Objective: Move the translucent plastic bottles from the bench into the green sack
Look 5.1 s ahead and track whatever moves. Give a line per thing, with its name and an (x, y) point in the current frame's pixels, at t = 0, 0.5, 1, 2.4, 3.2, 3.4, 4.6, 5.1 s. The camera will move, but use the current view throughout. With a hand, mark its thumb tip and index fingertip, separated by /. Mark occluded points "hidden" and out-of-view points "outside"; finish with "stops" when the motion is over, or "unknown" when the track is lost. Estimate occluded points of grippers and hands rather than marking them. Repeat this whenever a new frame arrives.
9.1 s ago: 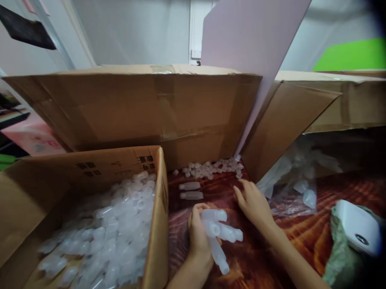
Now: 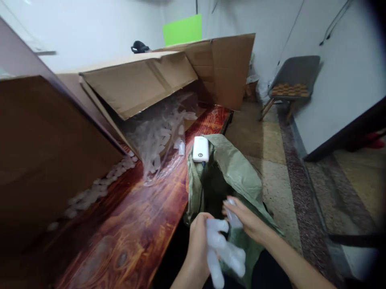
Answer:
green woven sack: (226, 189) (236, 203) (223, 173) stops
clear plastic bag: (162, 140) (162, 140) (162, 140) (154, 140) (163, 138) stops
heap of translucent bottles: hidden hidden hidden hidden (164, 162) (163, 170) (137, 211) (122, 233)
right hand: (225, 198)/(225, 196) (258, 222)/(254, 217) (241, 188)/(235, 189) unknown

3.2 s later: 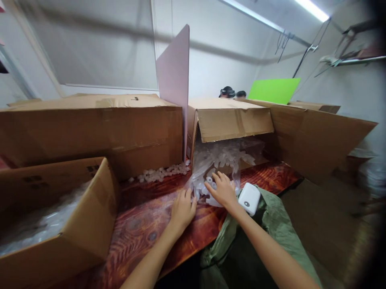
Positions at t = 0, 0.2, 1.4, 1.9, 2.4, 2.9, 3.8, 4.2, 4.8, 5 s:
clear plastic bag: (223, 167) (223, 167) (223, 167) (223, 167) (223, 167) (223, 167) (215, 169) (218, 172) stops
heap of translucent bottles: (211, 186) (206, 192) (176, 209) (162, 216) (162, 212) (148, 213) stops
handful of translucent bottles: hidden hidden hidden hidden hidden hidden hidden hidden (215, 193) (209, 199)
left hand: (194, 198)/(192, 190) (195, 189)/(192, 186) (171, 244)/(170, 220) (179, 231)/(185, 215) (168, 229)/(172, 210) (154, 239)/(156, 222) (165, 229)/(172, 210) unknown
right hand: (206, 184)/(212, 174) (208, 184)/(216, 179) (176, 216)/(178, 203) (197, 184)/(200, 179) (180, 205)/(181, 198) (176, 201)/(177, 193) (206, 174)/(208, 173) (223, 145)/(225, 144) (207, 178)/(210, 173) (202, 188)/(206, 182)

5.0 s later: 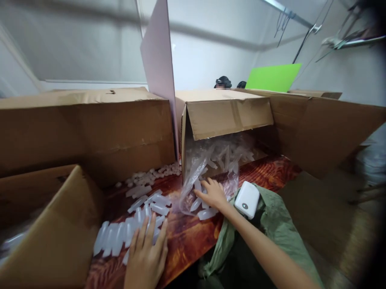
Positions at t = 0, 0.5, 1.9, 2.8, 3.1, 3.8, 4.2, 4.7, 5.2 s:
handful of translucent bottles: (203, 202) (179, 220) hidden hidden hidden hidden hidden hidden hidden
translucent plastic bottle: hidden hidden (120, 268) outside outside outside outside outside outside
translucent plastic bottle: hidden hidden (136, 249) (136, 249) (161, 242) (155, 274) outside outside outside
translucent plastic bottle: hidden hidden (150, 232) (150, 232) (150, 232) (150, 232) (150, 232) (150, 232) (151, 243)
left hand: (163, 241)/(168, 223) (179, 265)/(177, 233) (127, 262)/(121, 241) outside/(121, 278) outside outside outside outside outside
right hand: (196, 190)/(200, 183) (174, 218)/(179, 209) (209, 220)/(214, 216) outside (154, 257)/(153, 240) (155, 278)/(159, 273) outside outside (146, 252)/(149, 226)

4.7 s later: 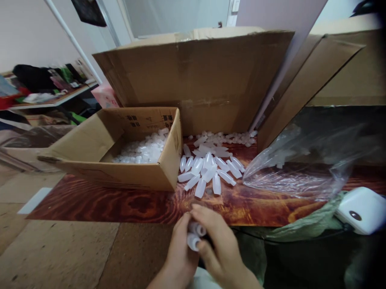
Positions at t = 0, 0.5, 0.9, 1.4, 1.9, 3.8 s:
translucent plastic bottle: (193, 242) (182, 218) (195, 213) (203, 212) (191, 200) (191, 204)
translucent plastic bottle: (198, 230) (190, 209) (204, 202) hidden hidden hidden
translucent plastic bottle: (217, 184) (220, 190) (205, 218) (202, 212) (200, 207) (196, 225)
translucent plastic bottle: (226, 177) (226, 177) (226, 177) (226, 177) (224, 177) (200, 210)
left hand: (193, 211)/(193, 216) (184, 201)/(188, 202) (198, 201)/(200, 200) (205, 198)/(203, 201) (191, 186)/(191, 186) (195, 190)/(197, 195)
right hand: (202, 230)/(199, 209) (220, 194)/(223, 177) (204, 221)/(199, 214) (212, 210)/(202, 197) (223, 178)/(224, 172) (227, 203)/(217, 194)

